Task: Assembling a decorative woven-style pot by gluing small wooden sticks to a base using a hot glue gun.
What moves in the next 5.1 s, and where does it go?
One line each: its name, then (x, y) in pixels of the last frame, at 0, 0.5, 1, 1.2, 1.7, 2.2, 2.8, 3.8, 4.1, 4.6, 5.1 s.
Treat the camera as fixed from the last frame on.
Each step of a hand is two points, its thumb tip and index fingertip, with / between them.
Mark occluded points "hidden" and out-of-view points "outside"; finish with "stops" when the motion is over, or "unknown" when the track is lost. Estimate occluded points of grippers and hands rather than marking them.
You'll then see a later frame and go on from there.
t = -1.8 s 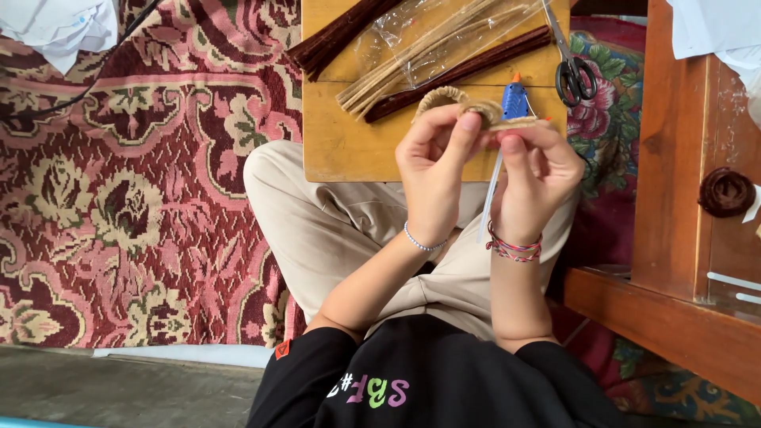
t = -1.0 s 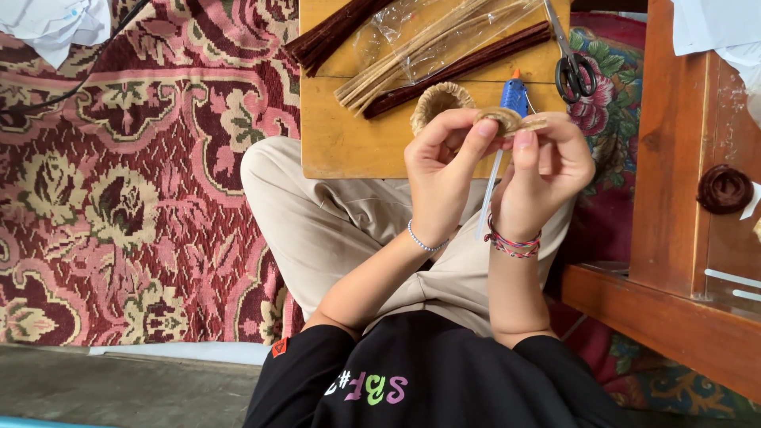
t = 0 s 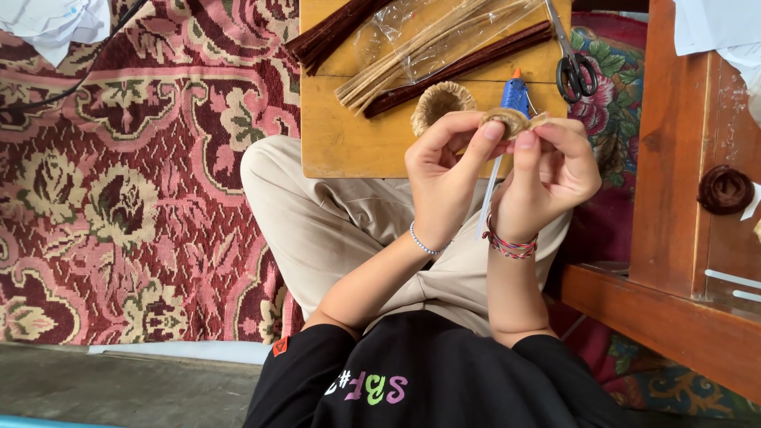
tan pipe cleaner coil: (505, 121) (507, 123) (508, 121) (509, 121) (512, 122) (515, 126) (515, 130) stops
right hand: (527, 125)/(536, 125) (527, 125)/(534, 125) (525, 123)/(532, 121) (524, 124)/(534, 118) (517, 127)/(533, 121) stops

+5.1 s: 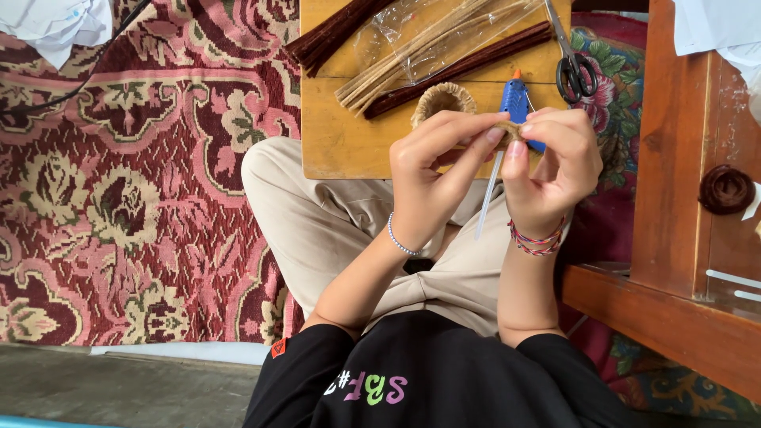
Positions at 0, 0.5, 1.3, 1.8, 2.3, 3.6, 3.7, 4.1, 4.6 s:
left hand: (490, 127)/(498, 113) (489, 127)/(496, 113) (485, 125)/(492, 111) (484, 124)/(489, 111) (481, 123)/(486, 111) (488, 123)/(492, 108) (486, 123)/(489, 110) (489, 125)/(493, 114) (492, 138)/(494, 129)
right hand: (514, 131)/(522, 124) (512, 131)/(519, 122) (505, 130)/(510, 121) (505, 131)/(509, 122) (503, 130)/(503, 122) (505, 128)/(519, 115) (506, 129)/(517, 119) (506, 127)/(513, 119) (508, 138)/(514, 135)

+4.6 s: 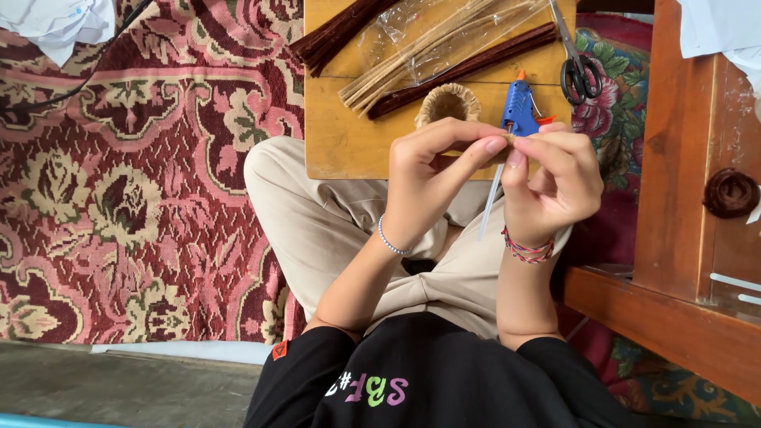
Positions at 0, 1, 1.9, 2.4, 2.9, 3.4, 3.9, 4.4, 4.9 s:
tan pipe cleaner coil: (508, 143) (506, 148) (507, 148) (508, 146) (501, 144) (510, 151) (515, 157) stops
left hand: (495, 139)/(497, 130) (492, 143)/(498, 135) (490, 144)/(495, 139) (492, 141)/(498, 136) (482, 134)/(490, 132) (498, 147)/(500, 141) (506, 149)/(507, 146) (510, 150)/(511, 147) (511, 154)/(516, 152)
right hand: (511, 139)/(517, 136) (514, 139)/(512, 138) (512, 139)/(510, 139) (514, 137)/(511, 137) (496, 145)/(504, 137) (500, 144)/(516, 148) (512, 149)/(520, 153) stops

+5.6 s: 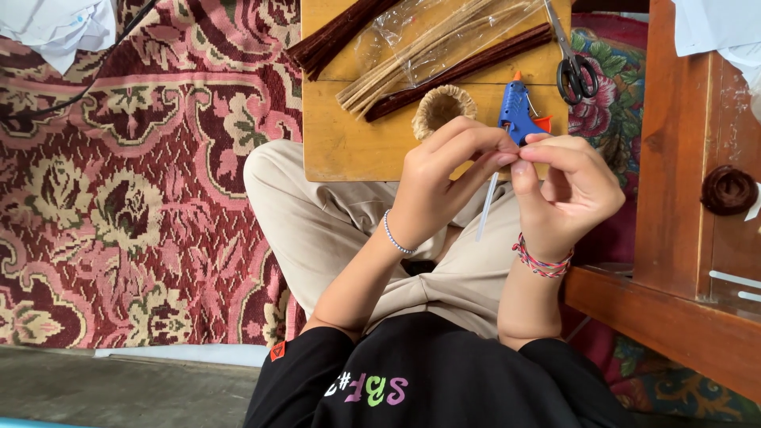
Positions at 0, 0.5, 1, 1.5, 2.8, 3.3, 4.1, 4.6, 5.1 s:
right hand: (515, 149)/(521, 152) (516, 149)/(526, 152) (518, 147)/(526, 152) (513, 151)/(565, 119) (505, 148)/(511, 156) (509, 153)/(523, 149) (514, 138)/(519, 146) stops

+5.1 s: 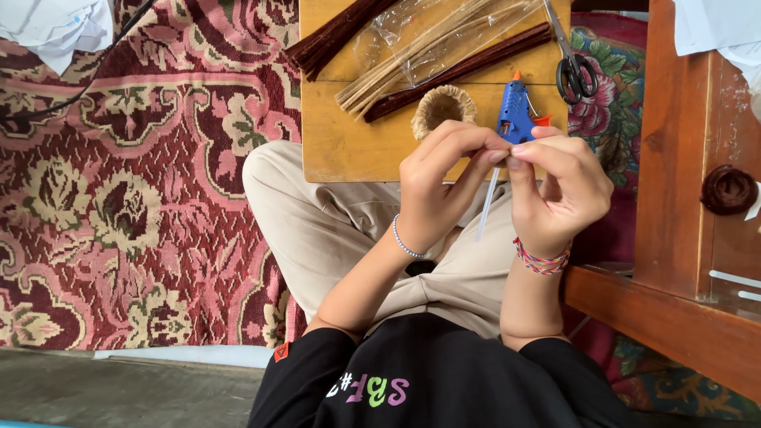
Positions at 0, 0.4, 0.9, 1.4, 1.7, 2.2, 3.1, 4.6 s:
left hand: (498, 143)/(501, 143) (498, 142)/(502, 142) (496, 145)/(501, 145) (499, 149)/(505, 147) (500, 150)/(505, 150) (505, 151)/(508, 152) (503, 155)/(509, 156) (501, 153)/(500, 156)
right hand: (510, 140)/(514, 148) (509, 139)/(513, 147) (509, 152)/(515, 137) (514, 149)/(512, 148) (538, 152)/(517, 127) (512, 152)/(511, 153) (516, 176)/(502, 128) (517, 144)/(513, 151)

